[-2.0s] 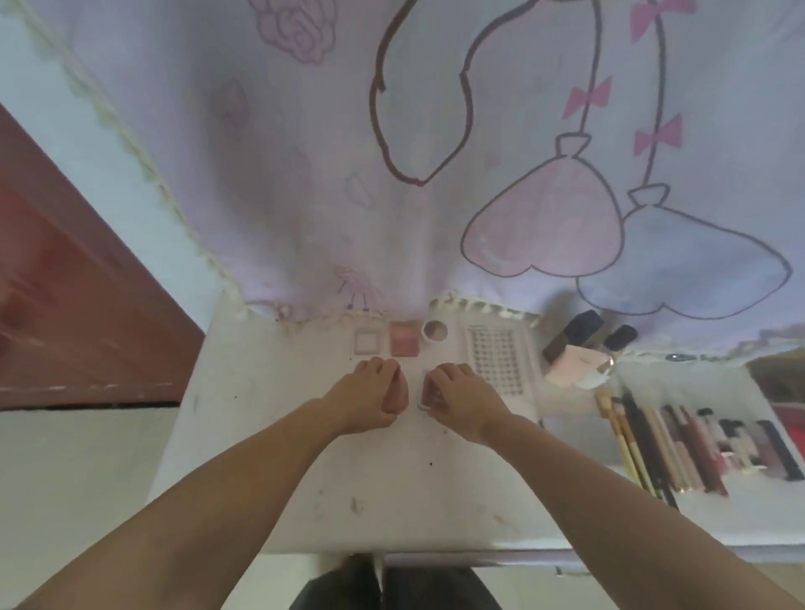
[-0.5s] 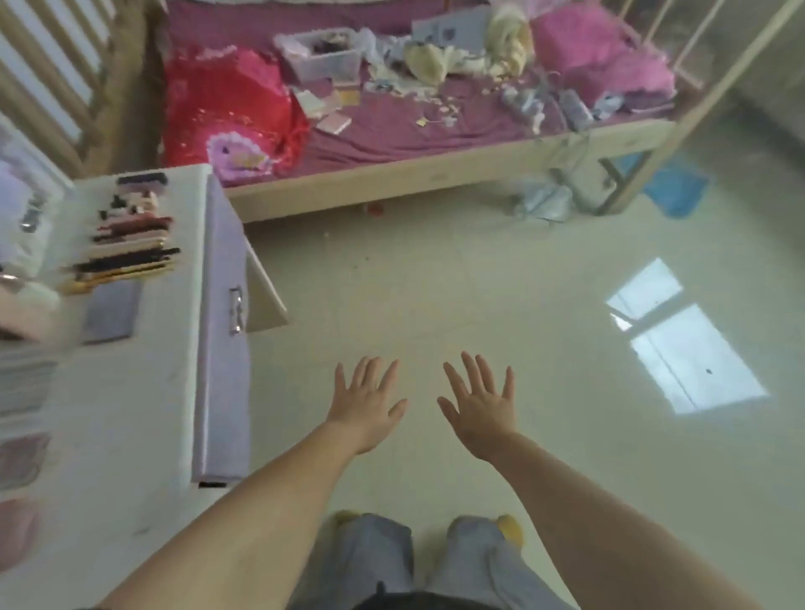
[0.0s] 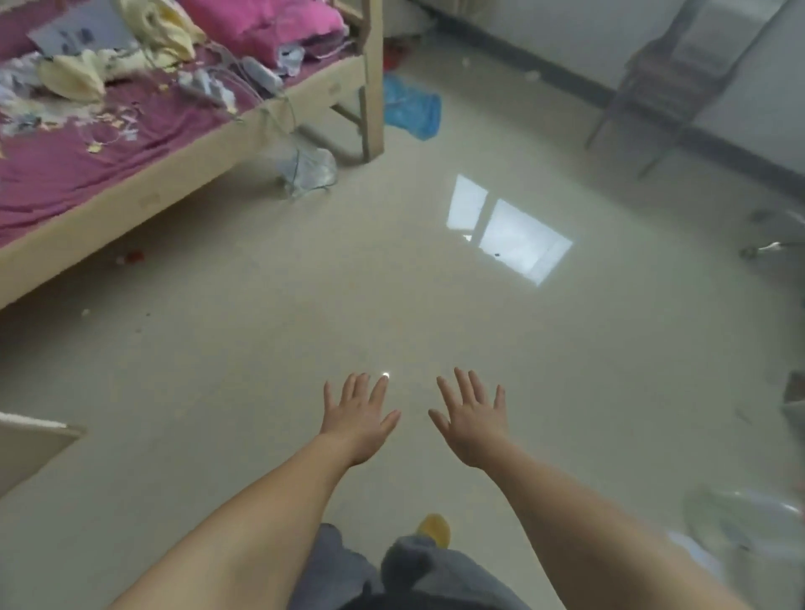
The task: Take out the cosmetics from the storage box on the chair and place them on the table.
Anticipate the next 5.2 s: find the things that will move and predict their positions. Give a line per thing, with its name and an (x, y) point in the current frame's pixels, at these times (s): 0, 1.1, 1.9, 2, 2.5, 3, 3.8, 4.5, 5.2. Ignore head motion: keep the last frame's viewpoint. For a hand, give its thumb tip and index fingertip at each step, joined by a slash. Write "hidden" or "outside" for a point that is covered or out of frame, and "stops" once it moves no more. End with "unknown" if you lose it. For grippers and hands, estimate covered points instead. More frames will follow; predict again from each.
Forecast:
white-backed square makeup palette: hidden hidden hidden hidden hidden hidden (708, 17) (684, 53) (685, 48)
clear plastic drawer: hidden (708, 38) (708, 38) (708, 38) (708, 38) (709, 39) (700, 52) (694, 58) (705, 41)
left hand: (396, 404)/(382, 371) (620, 124)/(614, 118) (700, 9)/(694, 10) (705, 3)/(701, 3) outside (699, 14)/(715, 6) (713, 7)/(717, 10) (679, 48)/(690, 46) (692, 40)/(686, 49)
right hand: (431, 406)/(443, 372) (663, 141)/(664, 155) (735, 24)/(735, 38) (738, 18)/(737, 32) (738, 17)/(735, 29) (705, 43)/(703, 41) (693, 58)/(692, 58) (699, 59)/(704, 54) (708, 43)/(705, 57)

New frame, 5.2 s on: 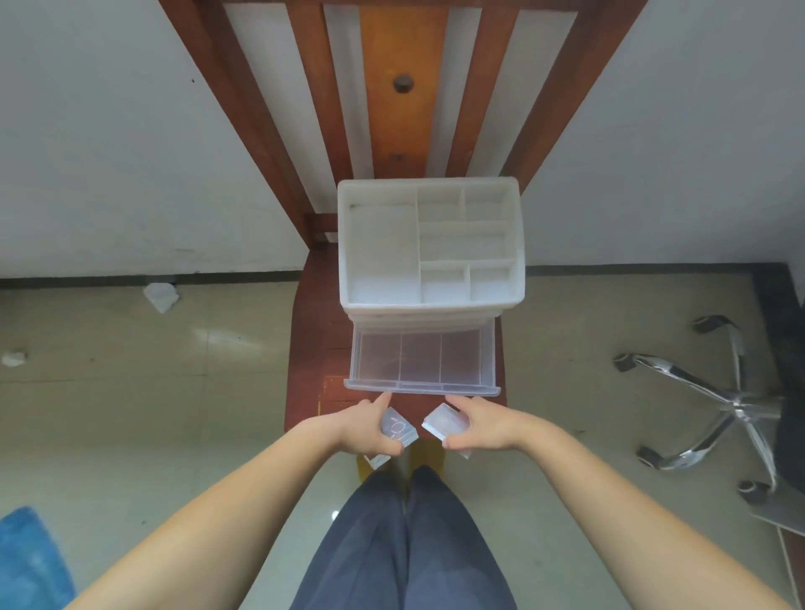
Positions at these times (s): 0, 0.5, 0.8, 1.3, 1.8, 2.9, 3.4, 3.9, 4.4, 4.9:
white-backed square makeup palette: (394, 431) (395, 366) (373, 376) outside outside hidden hidden hidden hidden hidden
translucent square makeup case: (445, 424) (447, 357) (423, 364) (187, 600) outside hidden hidden hidden hidden hidden
clear plastic drawer: (423, 360) (424, 324) stops
left hand: (400, 450)/(393, 385) (396, 382)/(396, 318) (382, 402)/(365, 353) outside outside unknown
right hand: (441, 442)/(446, 394) (444, 373)/(448, 318) (430, 388)/(426, 348) (223, 595)/(178, 565) outside unknown

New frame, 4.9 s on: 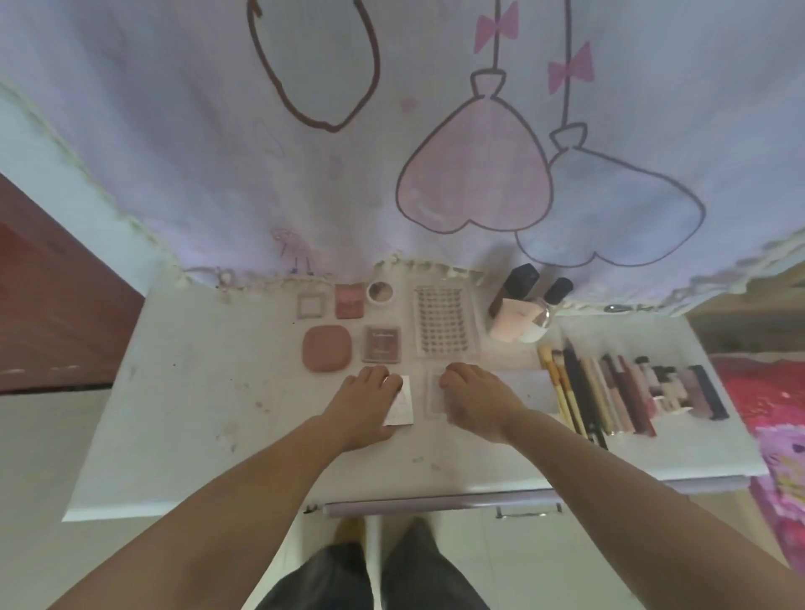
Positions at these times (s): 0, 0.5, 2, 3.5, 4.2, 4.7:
left hand: (394, 421)/(394, 387) (439, 362)/(442, 330) unknown
right hand: (450, 414)/(442, 380) (483, 367)/(493, 342) unknown

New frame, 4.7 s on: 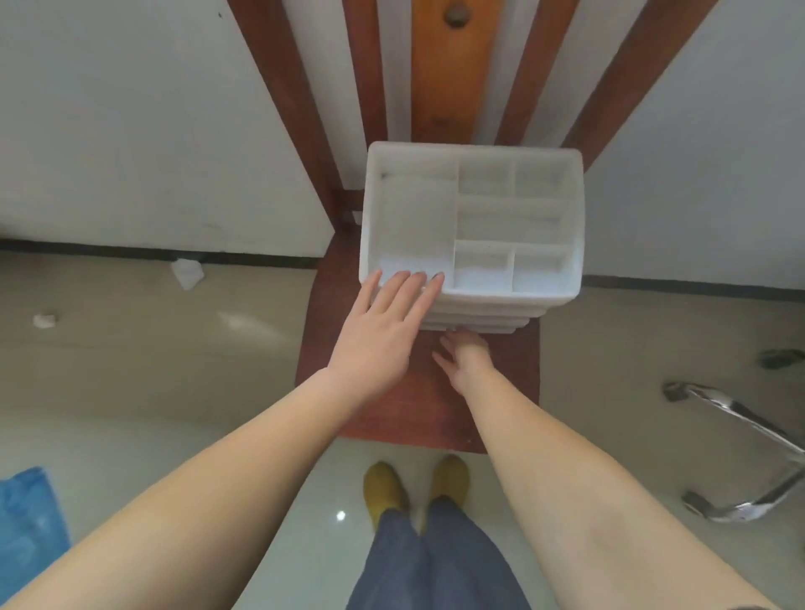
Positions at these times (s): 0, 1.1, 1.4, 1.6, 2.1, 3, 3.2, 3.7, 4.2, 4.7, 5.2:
peach four-shade makeup palette: hidden (421, 345) (425, 352) (431, 367) (420, 441) (398, 382) (319, 420) outside hidden hidden hidden
black nine-shade eyeshadow palette: hidden (465, 349) (460, 353) (463, 366) (469, 437) (458, 369) (400, 373) outside hidden hidden hidden
clear plastic drawer: (463, 330) (448, 368) (448, 368) (448, 368) (446, 367) (429, 333) hidden hidden hidden hidden hidden
left hand: (390, 329)/(428, 276) (418, 368)/(440, 343) (413, 369)/(427, 329) (424, 389)/(431, 331) (416, 470)/(414, 392) (396, 421)/(377, 356) (326, 471)/(289, 384) outside unknown
right hand: (451, 336)/(450, 324) (476, 365)/(467, 342) (463, 364)/(460, 329) (461, 381)/(461, 336) (457, 454)/(469, 396) (464, 398)/(461, 349) (420, 406)/(402, 351) outside unknown

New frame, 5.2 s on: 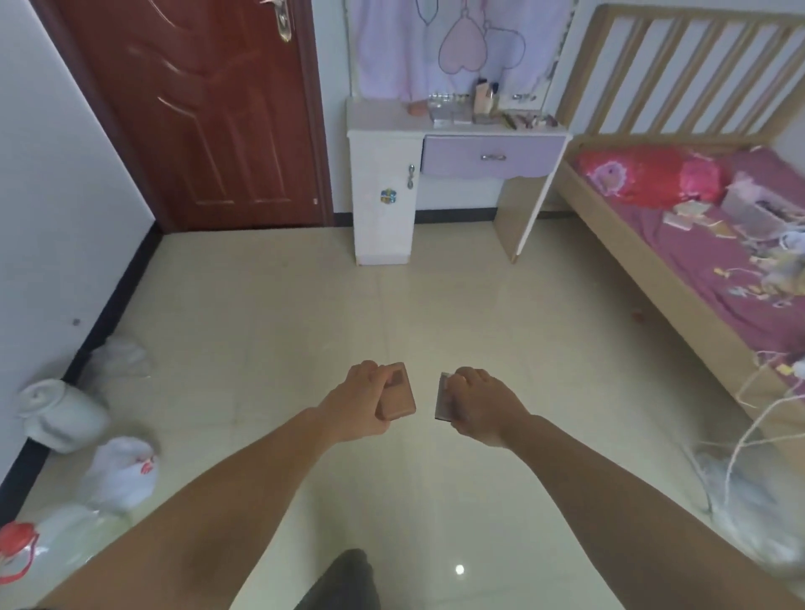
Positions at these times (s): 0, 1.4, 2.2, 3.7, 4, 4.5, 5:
peach four-shade makeup palette: (395, 392) (396, 131) (403, 131) (366, 110) (364, 116) (363, 104) (361, 103)
black nine-shade eyeshadow palette: (447, 397) (418, 133) (417, 127) stops
left hand: (387, 417)/(389, 375) (395, 127)/(394, 114) (402, 124)/(399, 116) (355, 96)/(362, 96) (352, 101)/(358, 106) (360, 97)/(361, 96) (411, 117)/(415, 122)
right hand: (453, 415)/(451, 382) (419, 131)/(419, 122) (412, 118)/(413, 117) (372, 93)/(368, 92) (367, 97)/(366, 101) (390, 91)/(389, 93) (421, 127)/(418, 124)

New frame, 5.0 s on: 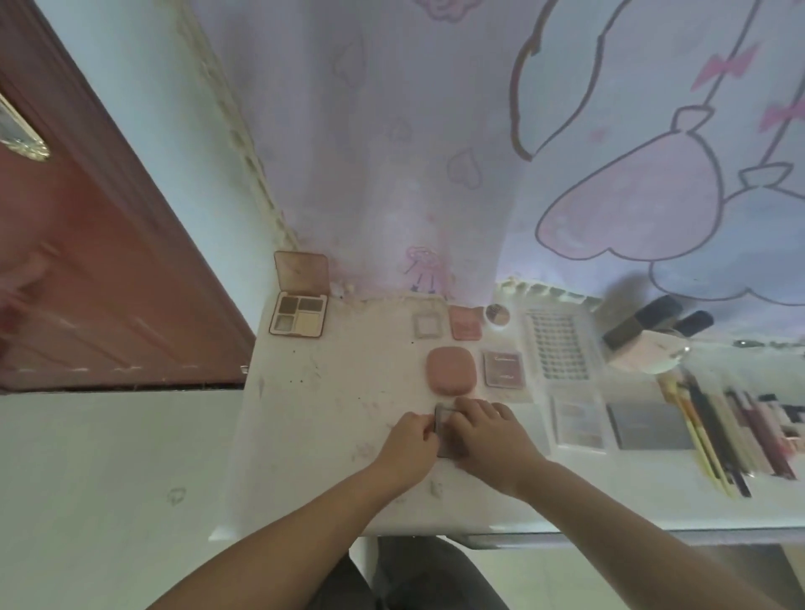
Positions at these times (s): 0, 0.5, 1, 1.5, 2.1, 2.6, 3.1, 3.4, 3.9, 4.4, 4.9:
round pink powder compact: (450, 370) (450, 370) (450, 370) (450, 370) (439, 377) (353, 366) (282, 369) stops
black nine-shade eyeshadow palette: (449, 431) (388, 371) (352, 335) (345, 315) stops
small clear square compact: (428, 325) (428, 325) (428, 325) (428, 325) (428, 325) (428, 325) (428, 325) (428, 325) (425, 322) (399, 357) (392, 339)
left hand: (428, 429)/(440, 436) (369, 350)/(401, 363) (336, 343)/(356, 349) (329, 335)/(347, 346) (413, 377)/(426, 376) (340, 347)/(374, 355) (251, 366)/(272, 368) (250, 358)/(256, 376) (391, 356)/(399, 347) (369, 354)/(390, 360) (372, 344)/(381, 345)
right hand: (455, 455)/(448, 420) (381, 397)/(385, 358) (366, 280)/(362, 284) (355, 269)/(357, 263) (443, 394)/(435, 356) (354, 374)/(349, 339) (283, 309)/(290, 324) (277, 312)/(280, 318) (428, 337)/(423, 319) (401, 360)/(401, 352) (400, 309)/(393, 315)

